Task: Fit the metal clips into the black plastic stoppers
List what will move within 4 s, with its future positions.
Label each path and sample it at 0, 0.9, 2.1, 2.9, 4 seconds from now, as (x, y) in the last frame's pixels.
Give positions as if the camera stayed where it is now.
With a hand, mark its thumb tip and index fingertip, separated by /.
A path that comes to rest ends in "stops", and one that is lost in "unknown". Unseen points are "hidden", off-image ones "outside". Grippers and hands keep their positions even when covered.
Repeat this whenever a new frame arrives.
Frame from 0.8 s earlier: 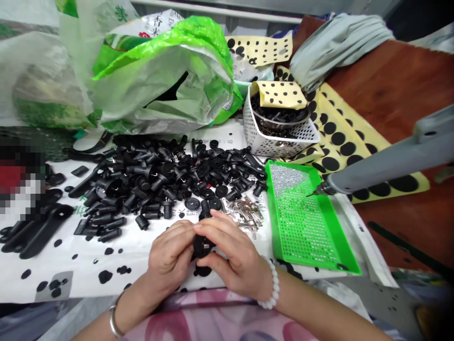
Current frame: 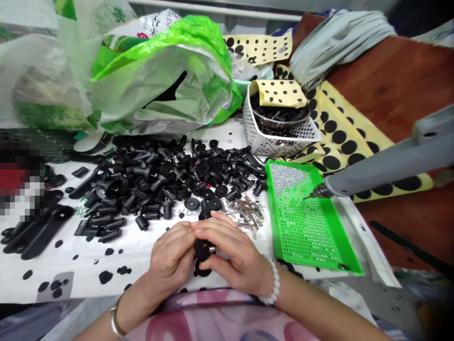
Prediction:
black round plastic stopper cap: (202, 249) (206, 238) (192, 256) (194, 263) (201, 244)
black cylindrical stopper body: hidden (190, 236) (182, 249) (184, 250) (194, 236)
left hand: (193, 239)/(210, 236) (185, 239)/(195, 225) (175, 249)/(181, 242) (177, 249)/(186, 242) (186, 236)/(199, 224)
right hand: (200, 265)/(194, 235) (217, 244)/(209, 237) (204, 260)/(194, 252) (211, 271)/(202, 265) (216, 252)/(205, 247)

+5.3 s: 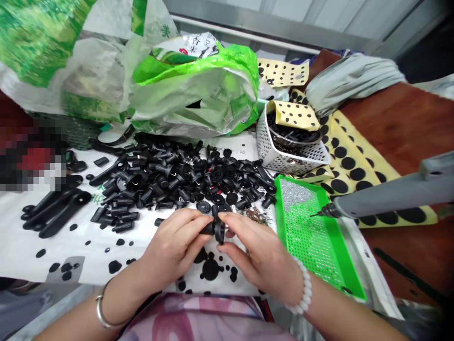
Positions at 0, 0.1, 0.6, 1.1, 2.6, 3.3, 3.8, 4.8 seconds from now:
black round plastic stopper cap: (219, 226) (220, 228) (217, 241) (216, 228) (219, 235) (221, 230) (220, 234) hidden
black cylindrical stopper body: (208, 227) (209, 229) (206, 240) (207, 227) (208, 233) (211, 231) (212, 233) hidden
left hand: (205, 236)/(215, 222) (207, 234)/(214, 220) (204, 244)/(212, 244) (205, 233)/(215, 225) (210, 238)/(219, 232) (210, 236)/(219, 226) (212, 239)/(219, 234) (192, 185)/(196, 170)
right hand: (222, 248)/(216, 219) (220, 246)/(218, 213) (216, 260)/(203, 226) (206, 252)/(212, 214) (216, 257)/(211, 215) (212, 248)/(221, 227) (219, 244)/(213, 220) (224, 244)/(222, 217)

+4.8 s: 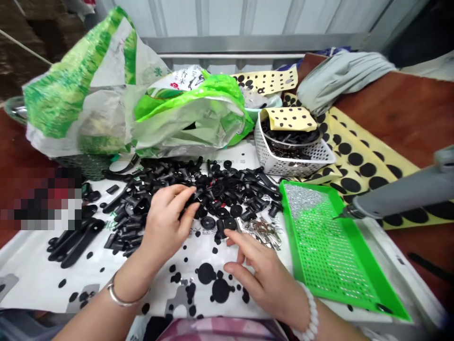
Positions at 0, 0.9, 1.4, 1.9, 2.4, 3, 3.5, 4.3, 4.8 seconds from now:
black round plastic stopper cap: hidden (229, 224) (233, 217) (237, 211) (221, 206) (247, 184) (297, 175) (216, 205) (206, 225)
small metal clip: hidden hidden hidden (255, 227) (251, 229) hidden hidden hidden (230, 249)
left hand: (191, 204)/(193, 189) (232, 223)/(230, 214) (235, 225)/(233, 226) (238, 212)/(239, 213) (215, 200)/(225, 205) (233, 171)/(261, 178) (257, 149)/(365, 161) (226, 216)/(220, 196) (212, 232)/(214, 214)
right hand: (228, 262)/(225, 232) (245, 232)/(240, 233) (262, 226)/(252, 221) (264, 232)/(255, 227) (260, 233)/(251, 228) (215, 303)/(208, 248) outside/(178, 267) (215, 271)/(214, 233) (233, 250)/(231, 250)

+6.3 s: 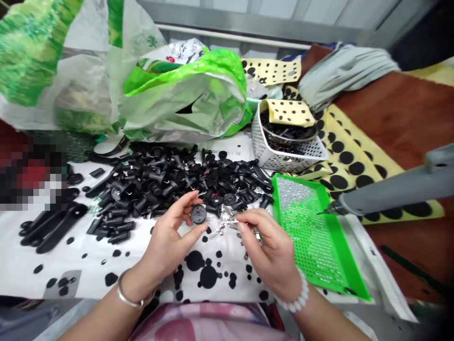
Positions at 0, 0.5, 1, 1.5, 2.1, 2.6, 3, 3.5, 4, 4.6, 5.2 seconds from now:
black round plastic stopper cap: (198, 214) (208, 228) (216, 235) (214, 231) (217, 240) (213, 240) (213, 246) (215, 249) (215, 252) (215, 245) (215, 252)
small metal clip: (232, 221) (218, 228) (219, 228) (220, 228) (219, 236) hidden hidden hidden hidden hidden hidden
left hand: (204, 223)/(197, 192) (209, 235)/(213, 207) (209, 236)/(224, 214) (219, 240)/(218, 209) (217, 254)/(217, 219) (207, 244)/(216, 227) (209, 248)/(218, 240) (210, 249)/(219, 249) (210, 248)/(220, 252) (209, 244)/(215, 250) (203, 250)/(211, 243)
right hand: (244, 225)/(236, 222) (227, 230)/(218, 227) (223, 230)/(218, 236) (222, 231)/(218, 225) (221, 241)/(217, 240) (218, 241)/(215, 240) (214, 263)/(211, 228) (212, 271)/(213, 235) (210, 270)/(208, 239) (213, 264)/(210, 236) (223, 252)/(216, 249)

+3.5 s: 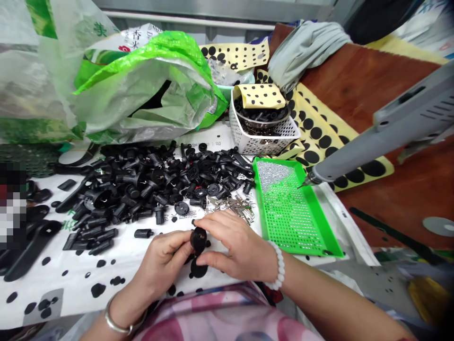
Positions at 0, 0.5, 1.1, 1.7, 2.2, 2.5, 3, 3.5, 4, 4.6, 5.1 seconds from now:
black round plastic stopper cap: (199, 240) (199, 243) (197, 237) (199, 243) (197, 237) (186, 258) (194, 244) (198, 241) (205, 240) (208, 239) (202, 232)
black cylindrical stopper body: hidden hidden hidden hidden (148, 237) (178, 252) (183, 247) (191, 244) (196, 242) (199, 243) (193, 238)
left hand: (194, 241)/(204, 239) (194, 240)/(205, 242) (193, 237)/(200, 241) (187, 243)/(195, 235) (145, 243)/(149, 230) (169, 253)/(178, 239) (180, 252)/(190, 238) (187, 247)/(192, 240) (193, 246)/(198, 238) (197, 247)/(201, 241) (190, 239)/(197, 231)
right hand: (194, 261)/(194, 227) (193, 261)/(190, 232) (192, 254)/(190, 228) (205, 241)/(198, 240) (204, 239)/(200, 234) (195, 257)/(188, 254) (199, 243)/(194, 240) (193, 260)/(194, 231) (201, 253)/(206, 235) (199, 255)/(208, 237) (199, 234)/(199, 232)

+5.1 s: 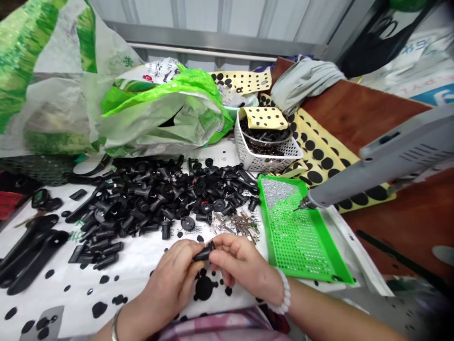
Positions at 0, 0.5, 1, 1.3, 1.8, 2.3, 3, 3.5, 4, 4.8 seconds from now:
black cylindrical stopper body: (200, 255) (177, 206) (190, 211) (208, 210) (207, 220) stops
thin metal clip: hidden hidden (208, 244) (213, 241) (224, 257) (232, 248) (224, 236) (217, 238) (219, 243) hidden
small black plastic stopper: hidden hidden hidden hidden hidden (202, 203) (215, 233) (214, 238) (214, 245) (217, 254)
left hand: (197, 256)/(205, 247) (176, 211)/(180, 193) (192, 214)/(194, 204) (208, 207)/(210, 201) (212, 208)/(204, 209) (208, 201)/(202, 201) (216, 232)/(217, 221) (214, 234)/(215, 225) (217, 241)/(217, 235) (216, 247)/(222, 248)
right hand: (208, 252)/(206, 249) (237, 227)/(232, 223) (221, 242)/(216, 247) (223, 244)/(221, 248) (231, 263)/(227, 264) (244, 252)/(238, 254) (232, 241)/(226, 244) (223, 245)/(217, 238) (222, 245)/(219, 248) (221, 252)/(220, 258)

